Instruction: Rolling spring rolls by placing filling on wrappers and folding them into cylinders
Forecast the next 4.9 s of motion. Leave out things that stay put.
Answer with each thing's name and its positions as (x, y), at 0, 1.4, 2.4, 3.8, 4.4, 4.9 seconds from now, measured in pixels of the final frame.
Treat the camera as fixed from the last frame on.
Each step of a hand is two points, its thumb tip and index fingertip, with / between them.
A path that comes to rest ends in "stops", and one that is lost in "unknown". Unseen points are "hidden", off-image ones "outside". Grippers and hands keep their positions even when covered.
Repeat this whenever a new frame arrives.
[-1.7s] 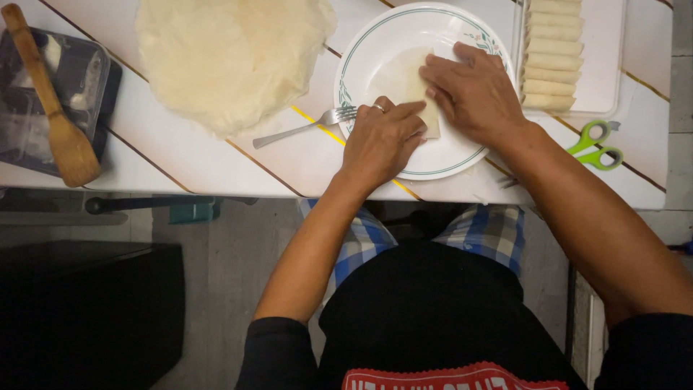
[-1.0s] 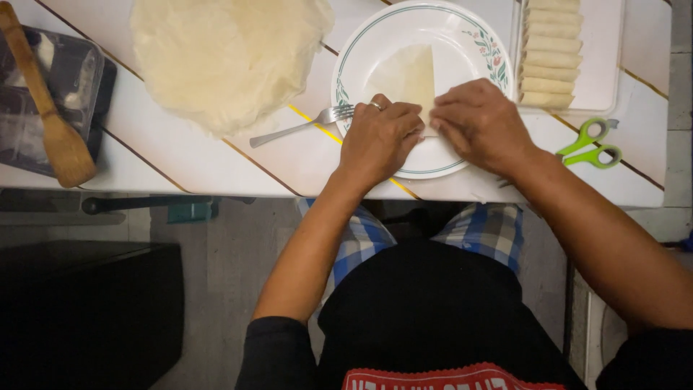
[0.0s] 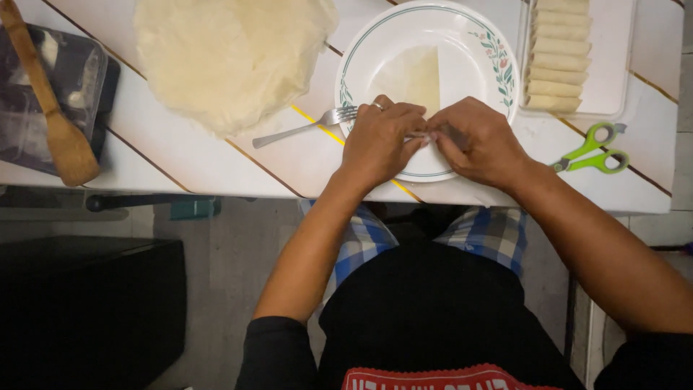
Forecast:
left hand: (419, 141)/(423, 130) (388, 133)/(391, 130) (395, 126)/(393, 127) (413, 143)/(411, 106) (414, 147)/(418, 130) (422, 154)/(419, 125)
right hand: (436, 132)/(429, 127) (417, 135)/(408, 127) (418, 134)/(412, 131) (419, 97)/(423, 78) (413, 90)/(420, 78) (414, 96)/(425, 76)

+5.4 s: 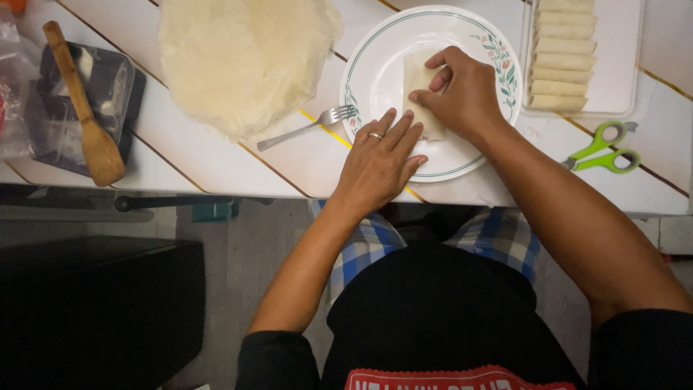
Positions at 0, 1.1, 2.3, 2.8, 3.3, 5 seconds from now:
spring roll wrapper with filling: (418, 95) (423, 96) (423, 97) (420, 93) (414, 97) (400, 75)
left hand: (424, 156)/(419, 126) (422, 157)/(417, 131) (421, 156)/(420, 128) (422, 155)/(420, 126) (417, 154)/(416, 126) (401, 133)/(393, 106)
right hand: (413, 95)/(428, 72) (437, 104)/(423, 74) (457, 80)/(448, 44) (421, 125)/(410, 88) (416, 91)/(408, 61) unknown

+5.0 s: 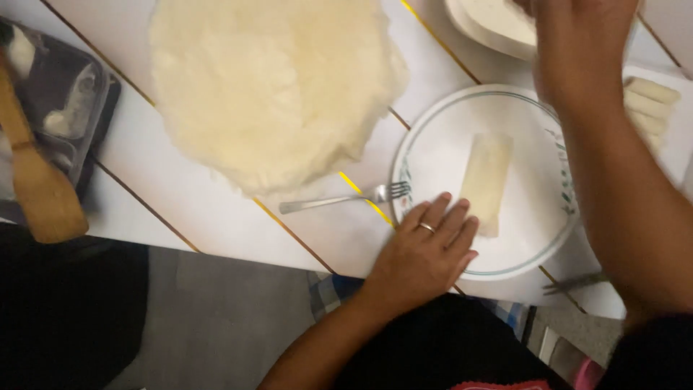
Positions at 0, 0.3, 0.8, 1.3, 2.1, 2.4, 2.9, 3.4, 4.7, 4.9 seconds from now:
spring roll wrapper with filling: (486, 184) (496, 178) (505, 194) (498, 191) (504, 200) (501, 196) (495, 196) (501, 197) (505, 202) (505, 201)
left hand: (476, 251)/(474, 220) (483, 253)/(483, 224) (486, 257)/(492, 232) (489, 260)/(494, 234) (485, 262)/(494, 239) (487, 261)/(494, 237) (487, 260)/(496, 233) (487, 260)/(495, 235) stops

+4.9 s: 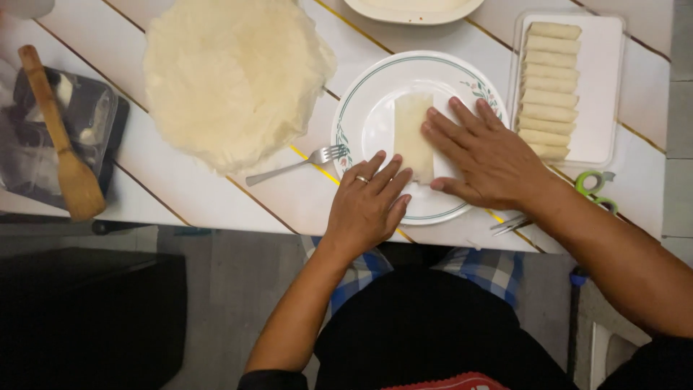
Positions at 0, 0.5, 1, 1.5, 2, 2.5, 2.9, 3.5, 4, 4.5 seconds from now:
left hand: (408, 195)/(410, 172) (414, 201)/(412, 168) (409, 202)/(409, 175) (398, 189)/(404, 173) (403, 183)/(407, 174) (405, 182)/(408, 171) (406, 177)/(409, 167) (407, 171)/(409, 165) (403, 169)/(409, 153) (401, 166)/(406, 160)
right hand: (428, 187)/(420, 128) (422, 189)/(421, 173) (423, 187)/(422, 173) (425, 189)/(425, 173) (424, 184)/(424, 178) (423, 182)/(424, 176) (425, 186)/(423, 173) (433, 177)/(428, 156) (434, 164)/(430, 158) (431, 160)/(425, 151)

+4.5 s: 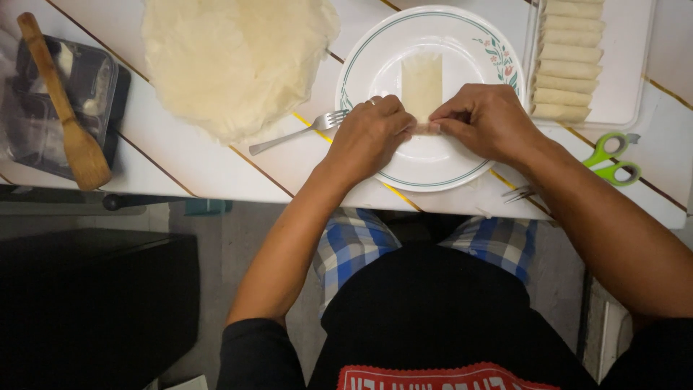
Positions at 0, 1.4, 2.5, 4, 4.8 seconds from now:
right hand: (438, 122)/(432, 113) (449, 136)/(448, 114) (448, 133)/(445, 121) (445, 132)/(442, 122) (444, 129)/(441, 122)

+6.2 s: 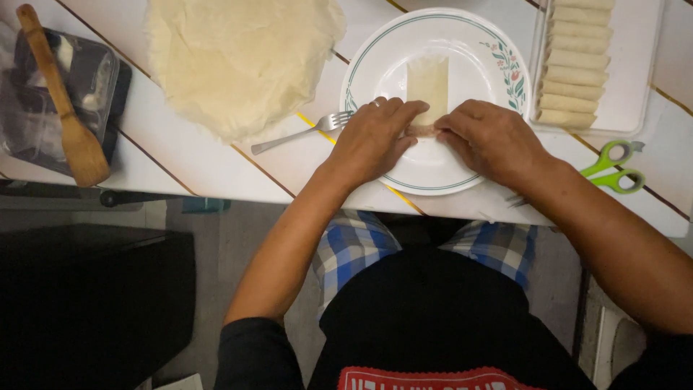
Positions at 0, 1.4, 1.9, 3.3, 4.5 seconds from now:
left hand: (410, 140)/(423, 107) (413, 124)/(413, 120) (413, 115)/(424, 114) (415, 117)/(419, 109) (418, 116)/(422, 106)
right hand: (446, 133)/(441, 127) (446, 126)/(441, 118) (447, 118)/(443, 111) (444, 118)/(440, 112) (451, 116)/(447, 112)

